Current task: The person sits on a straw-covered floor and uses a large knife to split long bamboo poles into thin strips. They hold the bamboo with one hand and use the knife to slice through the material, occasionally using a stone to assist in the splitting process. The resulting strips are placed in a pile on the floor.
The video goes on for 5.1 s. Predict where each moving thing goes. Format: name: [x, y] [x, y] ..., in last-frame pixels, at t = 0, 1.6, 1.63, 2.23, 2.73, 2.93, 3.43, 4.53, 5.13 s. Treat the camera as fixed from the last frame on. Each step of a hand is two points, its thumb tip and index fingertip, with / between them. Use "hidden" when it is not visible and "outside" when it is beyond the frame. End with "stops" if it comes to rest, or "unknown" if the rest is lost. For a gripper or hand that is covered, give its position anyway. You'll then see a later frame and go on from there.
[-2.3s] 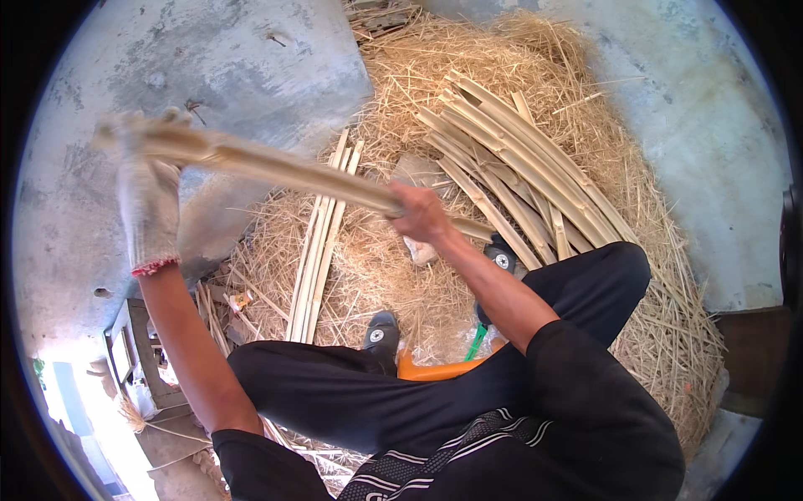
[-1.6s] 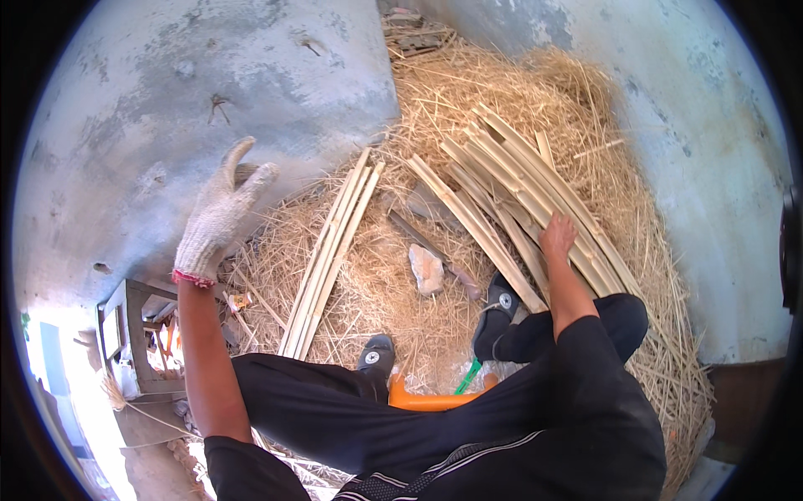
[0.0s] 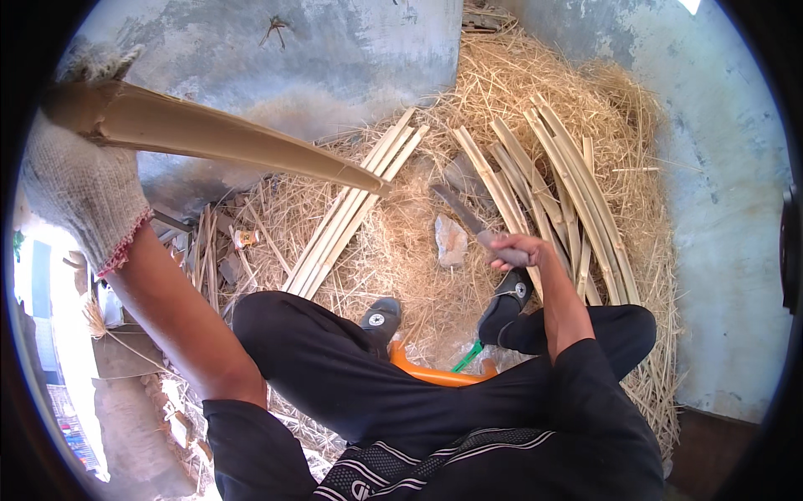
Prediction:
wide bamboo slat: [238, 142] [412, 90] [412, 89] [429, 97] [429, 98] [425, 102] [424, 102] [428, 97] [440, 95]
large knife with wooden handle: [477, 228] [490, 60] [478, 43] [463, 34] [542, 72] [433, 28] [438, 17] [449, 33] [534, 35]
right hand: [492, 249]/[490, 254] [465, 321]/[489, 267] [453, 313]/[481, 261] [425, 286]/[470, 240] [455, 368]/[486, 298] [402, 276]/[449, 240] [401, 282]/[447, 239] [405, 244]/[434, 182] [452, 249]/[517, 153]

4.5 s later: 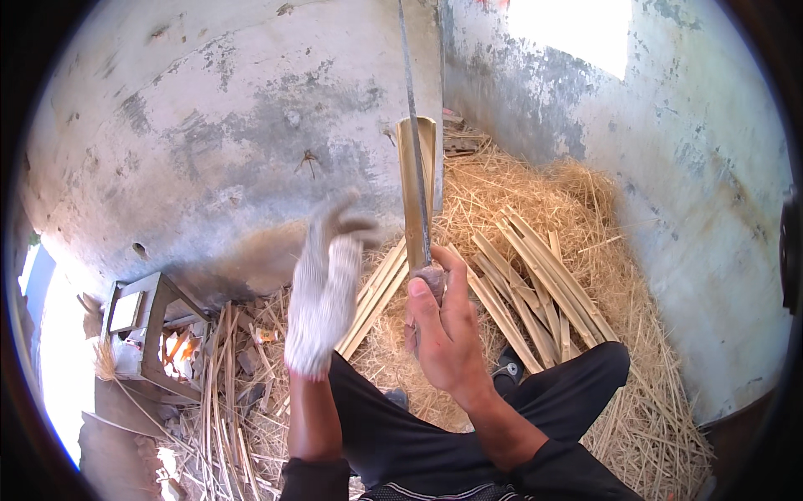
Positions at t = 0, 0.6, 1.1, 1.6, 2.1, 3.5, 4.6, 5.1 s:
wide bamboo slat: [417, 219] [434, 227] [418, 236] [413, 233] [361, 235] [403, 226] [382, 250] [420, 263]
large knife with wooden handle: [420, 194] [443, 195] [387, 232] [313, 229] [237, 227] [371, 221] [402, 244] [435, 276]
flat gray and beige stone: [444, 336] [444, 336] [444, 336] [444, 336] [443, 336] outside [436, 28] [453, 78]
left hand: [365, 241]/[356, 200] [432, 284]/[426, 262] [401, 341]/[368, 306] [317, 331]/[285, 291] [302, 334]/[259, 303] [379, 337]/[341, 295] [436, 387]/[369, 308] [432, 382]/[393, 319]
right hand: [410, 281]/[421, 262] [428, 277]/[453, 240] [392, 291]/[397, 291] [471, 285]/[476, 293] [432, 354]/[465, 335] outside [445, 29]/outside [471, 76]/[460, 37]

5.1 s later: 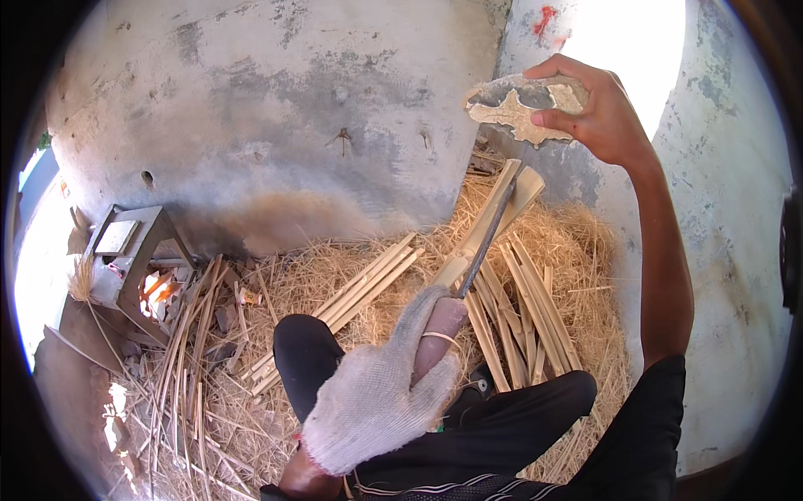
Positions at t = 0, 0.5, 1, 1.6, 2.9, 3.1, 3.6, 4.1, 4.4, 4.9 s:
wide bamboo slat: [464, 254] [485, 251] [484, 264] [490, 260] [481, 249] [477, 254] [473, 265] [448, 263] [480, 268] [491, 281]
large knife with wooden handle: [474, 269] [474, 274] [465, 287] [459, 297] [442, 305] [447, 300] [453, 306] [411, 319] [426, 311] [425, 309]
flat gray and beige stone: [527, 109] [542, 127] [557, 139] [555, 171] [556, 131] [568, 124] [585, 97] [454, 204] [497, 187] [473, 236]
left hand: [450, 362]/[423, 299] [437, 372]/[410, 309] [435, 378]/[407, 322] [426, 366]/[408, 324] [418, 373]/[399, 365] [419, 385]/[401, 375] [432, 387]/[401, 387] [403, 379]/[378, 359] [398, 363]/[386, 334] [378, 349]/[377, 339]
right hand: [541, 112]/[541, 76] [551, 119]/[555, 88] [558, 135]/[572, 110] [559, 171]/[570, 143] [587, 126]/[597, 106] [615, 130]/[626, 111] [624, 104]/[633, 88] [485, 212]/[488, 187] [525, 190]/[536, 169] [508, 226]/[508, 210]

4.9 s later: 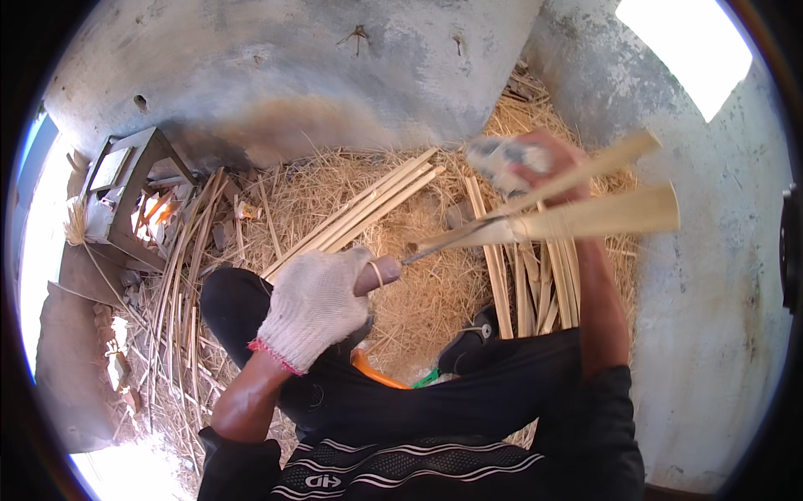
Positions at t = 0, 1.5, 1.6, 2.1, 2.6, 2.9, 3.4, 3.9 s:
wide bamboo slat: [521, 225] [469, 144] [461, 139] [477, 141] [482, 155] [483, 160] [481, 151] [503, 176]
large knife with wooden handle: [433, 247] [403, 192] [396, 191] [405, 193] [412, 199] [410, 204] [409, 204] [416, 225]
flat gray and beige stone: [508, 163] [453, 266] [460, 258] [559, 189] [603, 148] [548, 155] [537, 149] [508, 140]
left hand: [367, 293]/[368, 279] [365, 239]/[355, 232] [363, 239]/[353, 232] [370, 227]/[354, 241] [367, 253]/[356, 244] [366, 253]/[354, 248] [372, 247]/[352, 259] [374, 251]/[358, 268]
right hand: [551, 159]/[554, 139] [453, 268]/[457, 272] [470, 254]/[464, 262] [585, 218]/[543, 188] [616, 166]/[645, 146] [544, 163]/[570, 140] [526, 146]/[558, 126] [521, 162]/[542, 138]

